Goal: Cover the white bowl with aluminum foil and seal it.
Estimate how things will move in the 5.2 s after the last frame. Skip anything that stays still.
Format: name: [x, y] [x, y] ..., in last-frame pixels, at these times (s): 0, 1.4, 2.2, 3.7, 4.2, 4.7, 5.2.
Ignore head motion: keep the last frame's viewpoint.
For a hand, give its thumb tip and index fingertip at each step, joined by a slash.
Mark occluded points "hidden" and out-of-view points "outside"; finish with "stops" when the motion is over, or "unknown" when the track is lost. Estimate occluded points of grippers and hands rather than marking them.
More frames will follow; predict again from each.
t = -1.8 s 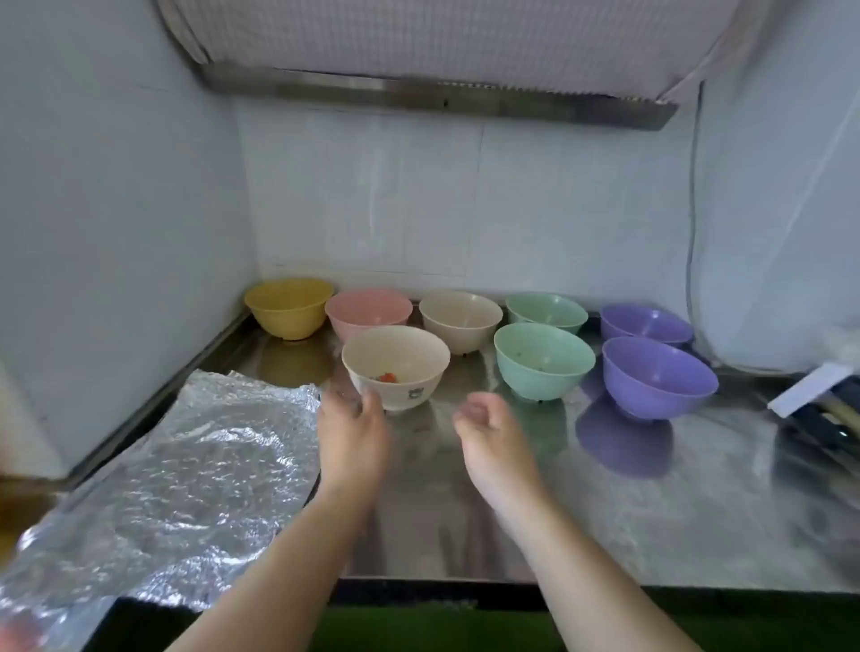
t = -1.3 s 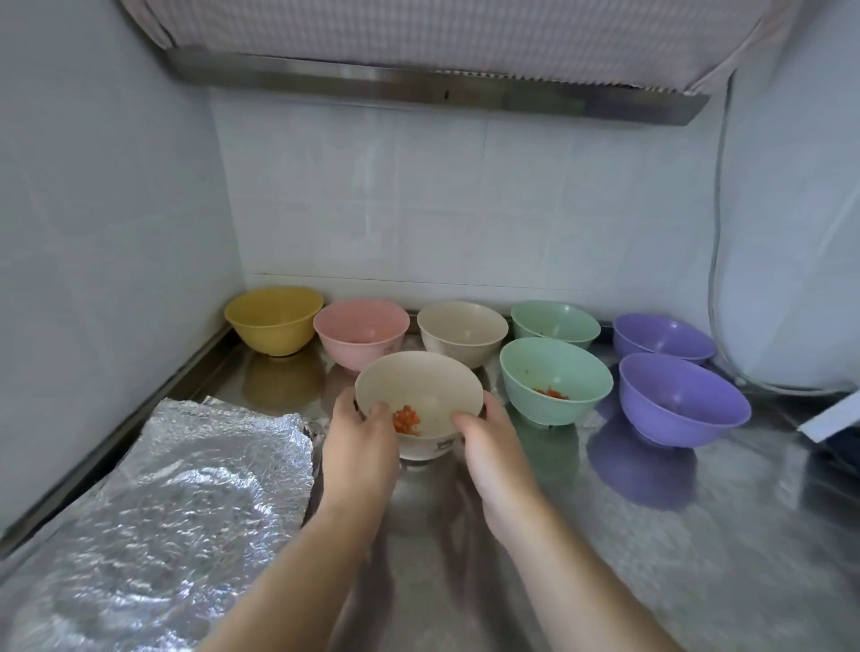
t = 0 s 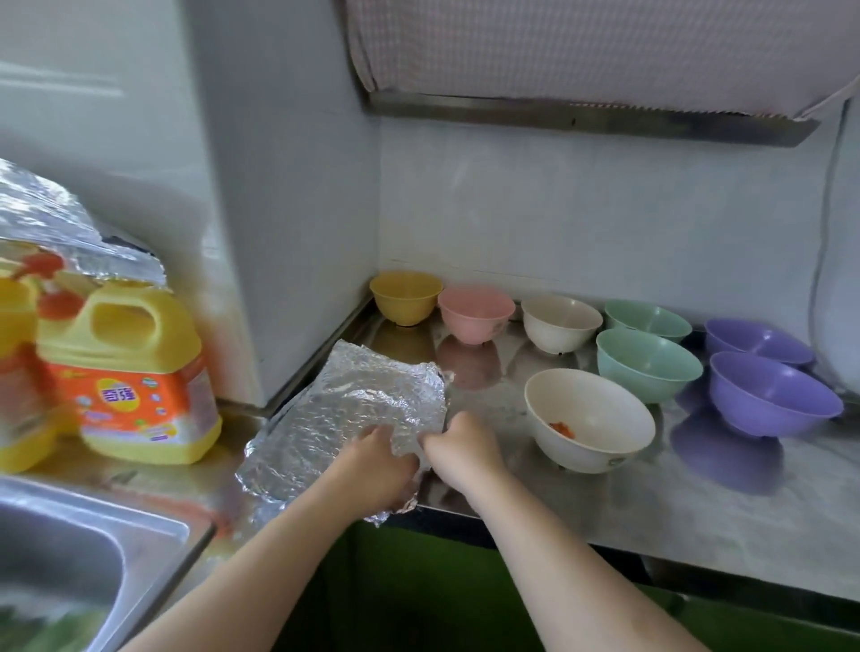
aluminum foil sheet: [349, 423] [510, 388] [568, 428] [563, 447] [568, 450] [563, 454] [557, 449]
left hand: [414, 456]/[392, 423] [448, 355]/[438, 386] [514, 377]/[505, 395] [575, 396]/[555, 365] [588, 396]/[579, 366] [579, 392]/[555, 381] [569, 383]/[557, 372]
right hand: [429, 438]/[441, 449] [600, 367]/[604, 390] [655, 414]/[675, 428] [591, 393]/[596, 367] [591, 381]/[582, 356] [596, 380]/[597, 382] [594, 377]/[602, 379]

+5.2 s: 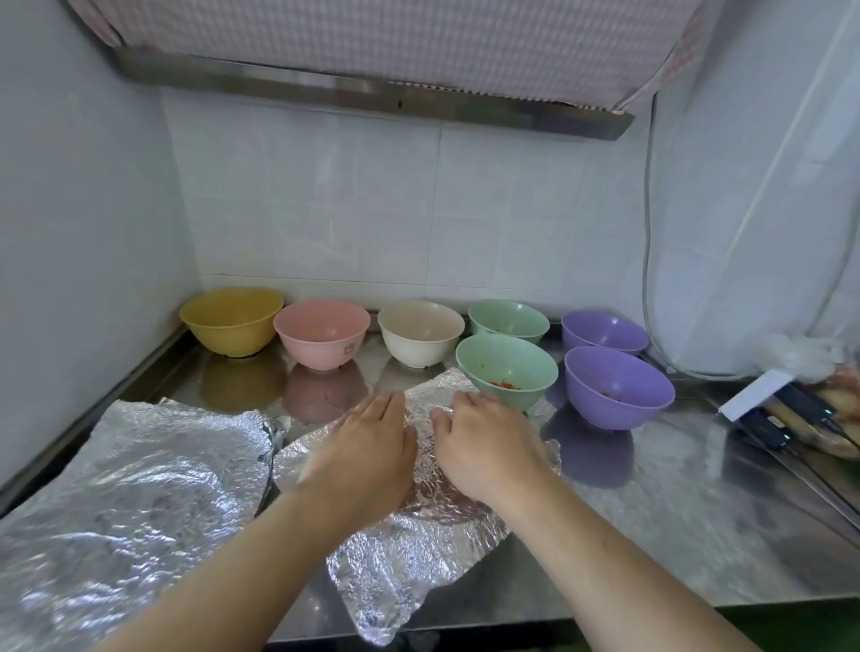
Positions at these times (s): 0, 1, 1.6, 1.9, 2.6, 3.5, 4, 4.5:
aluminum foil sheet: [421, 487] [417, 476] [430, 476] [434, 475] [429, 480] [436, 479] stops
left hand: [413, 423]/[405, 405] [413, 454]/[401, 406] [416, 423]/[408, 425] [420, 432]/[408, 420] [452, 487]/[392, 436] [422, 406]/[422, 406] [397, 406]/[406, 425] [418, 418]/[401, 402]
right hand: [443, 408]/[457, 403] [424, 409]/[406, 394] [446, 417]/[447, 393] [469, 460]/[463, 445] [425, 406]/[412, 391] [448, 407]/[434, 402] [478, 409]/[465, 394] [491, 423]/[465, 429]

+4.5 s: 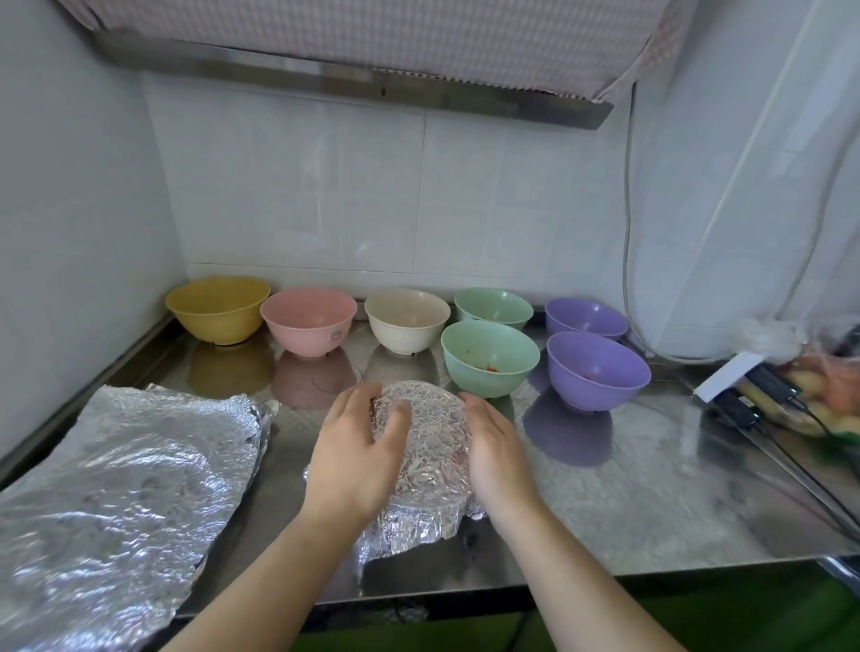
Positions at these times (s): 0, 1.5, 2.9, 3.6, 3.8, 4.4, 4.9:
left hand: [401, 397]/[386, 383] [393, 411]/[378, 388] [392, 387]/[395, 416] [374, 394]/[383, 377] [365, 403]/[380, 384] [364, 415]/[367, 387] [406, 402]/[409, 407]
right hand: [472, 403]/[448, 409] [467, 400]/[465, 410] [474, 415]/[479, 395] [446, 371]/[423, 381] [452, 370]/[425, 384] [485, 415]/[467, 395] [434, 450]/[431, 408]

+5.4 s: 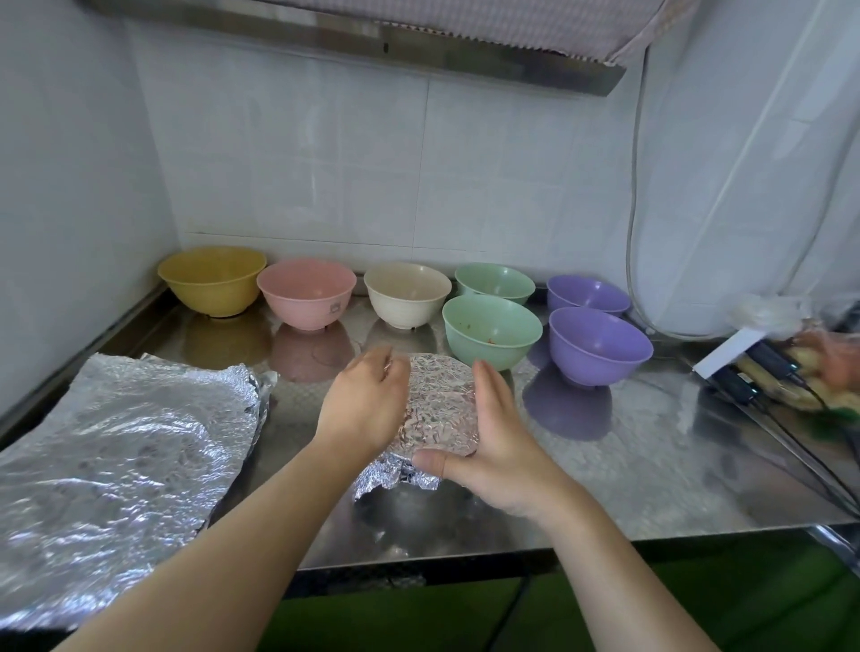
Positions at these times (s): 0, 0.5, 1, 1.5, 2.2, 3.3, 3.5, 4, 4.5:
left hand: [402, 358]/[398, 382] [433, 481]/[385, 353] [436, 490]/[363, 345] [436, 475]/[355, 357] [451, 482]/[353, 358] [446, 482]/[348, 368] [442, 476]/[348, 362] [448, 481]/[351, 364] [445, 478]/[357, 373]
right hand: [410, 457]/[479, 359] [412, 483]/[477, 356] [434, 475]/[479, 365] [430, 468]/[479, 370] [424, 469]/[477, 389] [517, 476]/[507, 467] [466, 443]/[465, 377] [427, 470]/[459, 393] [456, 467]/[479, 408]

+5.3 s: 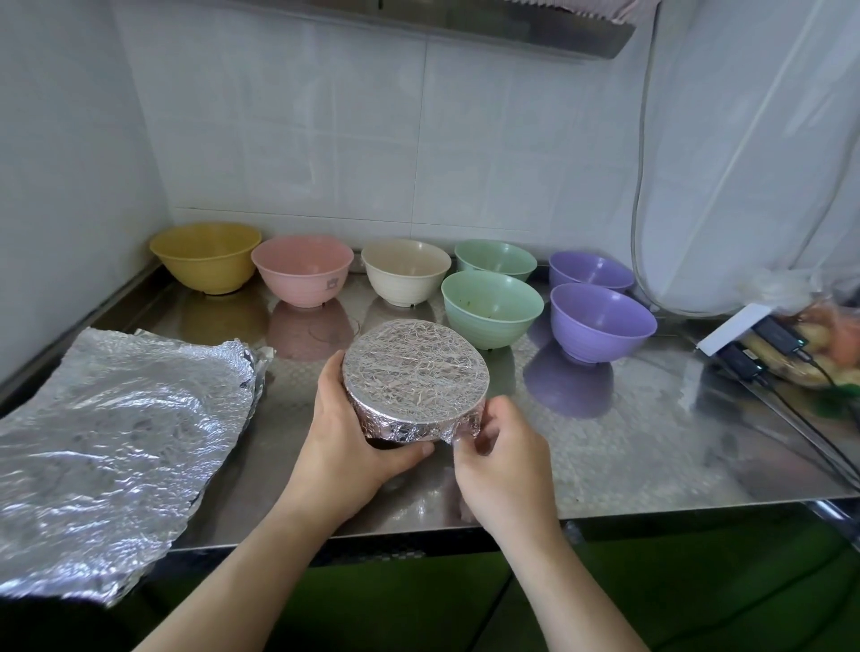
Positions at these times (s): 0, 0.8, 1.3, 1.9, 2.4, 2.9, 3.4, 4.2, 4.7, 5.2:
left hand: [435, 454]/[357, 350] [434, 452]/[357, 351] [438, 449]/[358, 351] [438, 455]/[362, 351] [437, 435]/[361, 348] stops
right hand: [464, 435]/[477, 439] [474, 427]/[489, 439] [454, 456]/[465, 440] [470, 447]/[498, 390] [460, 423]/[455, 370] [482, 423]/[479, 420] [471, 423]/[479, 424] [474, 418]/[496, 439] [472, 428]/[479, 447] [449, 463]/[443, 463]

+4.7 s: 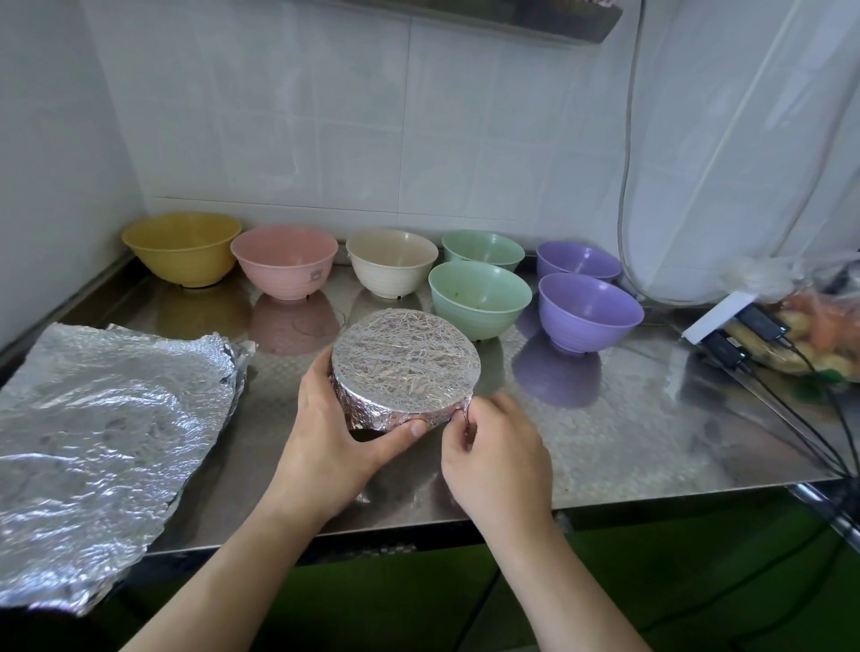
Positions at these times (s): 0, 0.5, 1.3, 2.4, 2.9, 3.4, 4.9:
left hand: [422, 431]/[343, 345] [421, 432]/[343, 346] [432, 434]/[347, 339] [443, 399]/[342, 328] [438, 458]/[346, 322] [402, 463]/[335, 317] [451, 384]/[378, 314]
right hand: [461, 420]/[469, 439] [438, 456]/[432, 456] [475, 331]/[451, 327] [467, 315]/[450, 309] [463, 333]/[450, 326] [491, 346]/[462, 339] [423, 437]/[458, 431]

